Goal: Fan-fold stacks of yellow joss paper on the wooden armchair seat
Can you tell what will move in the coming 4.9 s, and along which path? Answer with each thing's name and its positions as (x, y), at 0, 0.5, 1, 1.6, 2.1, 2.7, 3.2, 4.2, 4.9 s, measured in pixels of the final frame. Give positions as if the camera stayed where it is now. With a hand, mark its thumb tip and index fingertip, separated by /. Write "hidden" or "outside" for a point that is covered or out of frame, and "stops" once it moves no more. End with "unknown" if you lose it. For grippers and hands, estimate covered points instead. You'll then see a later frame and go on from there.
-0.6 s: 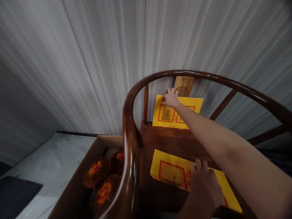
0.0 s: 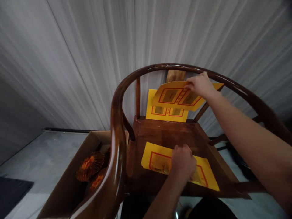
yellow joss paper sheet with gold foil: (182, 96) (216, 145) (197, 160) (191, 174) (184, 182) (184, 167) (180, 168) (182, 169) (181, 166)
left hand: (189, 154)/(191, 153) (177, 139)/(170, 132) (159, 146)/(156, 146) (150, 165)/(157, 161) unknown
right hand: (184, 83)/(187, 86) (221, 122)/(213, 126) (244, 160)/(257, 144) (224, 178)/(219, 174) (226, 193)/(213, 180) (215, 170)/(213, 161) (216, 171)/(206, 161) (214, 171)/(205, 160) (203, 163)/(205, 161)

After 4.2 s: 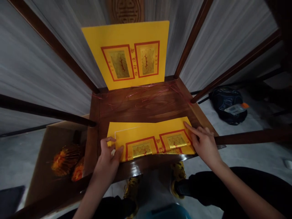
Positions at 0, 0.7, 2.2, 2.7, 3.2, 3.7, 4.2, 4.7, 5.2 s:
left hand: (122, 146)/(114, 142) (117, 146)/(114, 145) (116, 147)/(116, 143) (163, 139)/(159, 130) (158, 135)/(154, 123) stops
right hand: (192, 132)/(184, 123) (181, 128)/(185, 124) (163, 139)/(175, 124) (165, 141)/(172, 126) (166, 142)/(173, 126) (166, 142)/(173, 126) (165, 143)/(173, 126) stops

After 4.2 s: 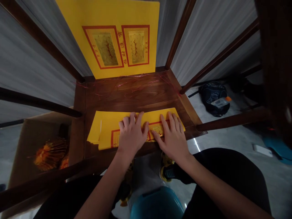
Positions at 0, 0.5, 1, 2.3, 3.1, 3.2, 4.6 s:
left hand: (146, 123)/(142, 112) (146, 123)/(141, 113) (147, 124)/(141, 112) (134, 131)/(126, 119) (136, 127)/(133, 115) (129, 127)/(125, 115) (123, 131)/(120, 119)
right hand: (154, 131)/(162, 115) (153, 131)/(161, 115) (152, 131)/(161, 114) (158, 126)/(166, 110) (163, 125)/(166, 110) (163, 125)/(166, 110) (162, 120)/(161, 104)

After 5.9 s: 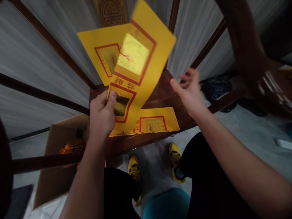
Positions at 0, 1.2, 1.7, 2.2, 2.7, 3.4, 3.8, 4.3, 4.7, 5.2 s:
yellow joss paper sheet with gold foil: (133, 82) (157, 93) (162, 85) (145, 96) (143, 98) (144, 105) (143, 107) (144, 107) (146, 107) (147, 108)
left hand: (117, 91)/(121, 99) (145, 91)/(149, 91) (146, 85)/(148, 82) (123, 84)/(129, 94) (124, 86)/(130, 96) (135, 106)/(131, 108) (131, 105)/(128, 99) (124, 100)/(118, 94) (129, 102)/(125, 97) (147, 108)/(148, 102)
right hand: (172, 78)/(178, 68) (167, 78)/(161, 83) (171, 82)/(167, 82) (155, 89)/(155, 91) (148, 97)/(152, 98) (139, 122)/(137, 108) (137, 124)/(136, 109) (142, 135)/(140, 114) (154, 144)/(149, 118) (153, 144)/(150, 116)

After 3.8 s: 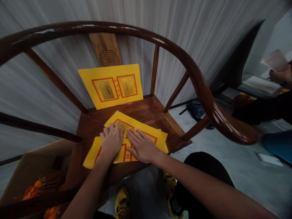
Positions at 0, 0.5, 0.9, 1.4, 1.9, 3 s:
yellow joss paper sheet with gold foil: (134, 131) (135, 130) (136, 131) (138, 132) (135, 132) (132, 123)
left hand: (123, 130)/(120, 123) (116, 124)/(111, 118) (121, 126)/(117, 121) (138, 132)/(139, 125) (119, 116)/(116, 111) (129, 124)/(125, 125)
right hand: (127, 150)/(127, 134) (132, 162)/(131, 139) (144, 172)/(140, 143) (142, 172)/(140, 141) (143, 172)/(140, 142) (143, 139)/(143, 131)

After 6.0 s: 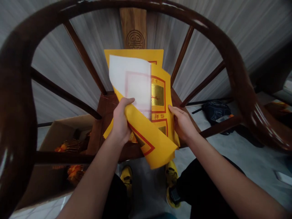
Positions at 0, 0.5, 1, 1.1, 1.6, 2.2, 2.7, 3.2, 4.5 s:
yellow joss paper sheet with gold foil: (139, 116) (133, 120) (131, 132) (142, 131) (151, 123) (136, 106) stops
yellow joss paper sheet with gold foil: hidden (170, 119) (169, 126) (178, 118) (186, 108) (165, 119) (158, 117) (156, 115) (158, 117)
left hand: (134, 99)/(137, 99) (125, 108)/(125, 108) (110, 117)/(120, 117) (109, 113)/(122, 115) (148, 109)/(150, 109) (159, 112)/(156, 109) (158, 107)/(147, 108) (146, 99)/(150, 98) (148, 101)/(156, 99)

